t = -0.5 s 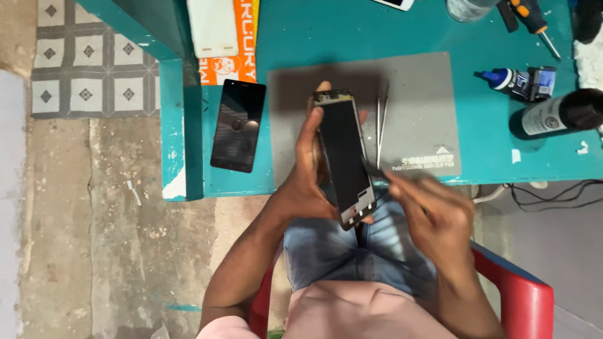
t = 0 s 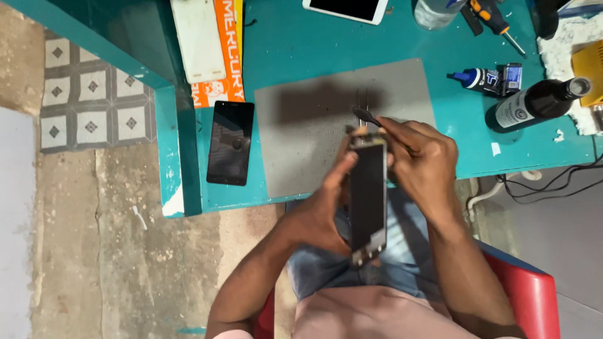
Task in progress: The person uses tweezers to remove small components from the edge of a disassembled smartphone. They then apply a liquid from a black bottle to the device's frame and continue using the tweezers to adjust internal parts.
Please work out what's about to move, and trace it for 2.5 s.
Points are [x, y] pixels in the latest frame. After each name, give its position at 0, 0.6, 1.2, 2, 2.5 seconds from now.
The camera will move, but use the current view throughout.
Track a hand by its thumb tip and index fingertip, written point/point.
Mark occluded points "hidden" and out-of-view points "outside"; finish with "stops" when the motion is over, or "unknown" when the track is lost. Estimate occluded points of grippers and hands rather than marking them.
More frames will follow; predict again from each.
disassembled smartphone: [367, 196] [332, 165] [311, 152] [318, 154] [314, 163]
black and green toothbrush: [400, 141] [429, 123] [465, 88] stops
left hand: [368, 262]/[353, 152] [365, 222]/[296, 125] [340, 168]/[292, 168] [337, 189]/[288, 139] [332, 204]/[278, 150]
right hand: [389, 134]/[381, 113] [420, 116]/[418, 90] [338, 207]/[368, 126] [406, 156]/[457, 119] [491, 121]/[552, 93]

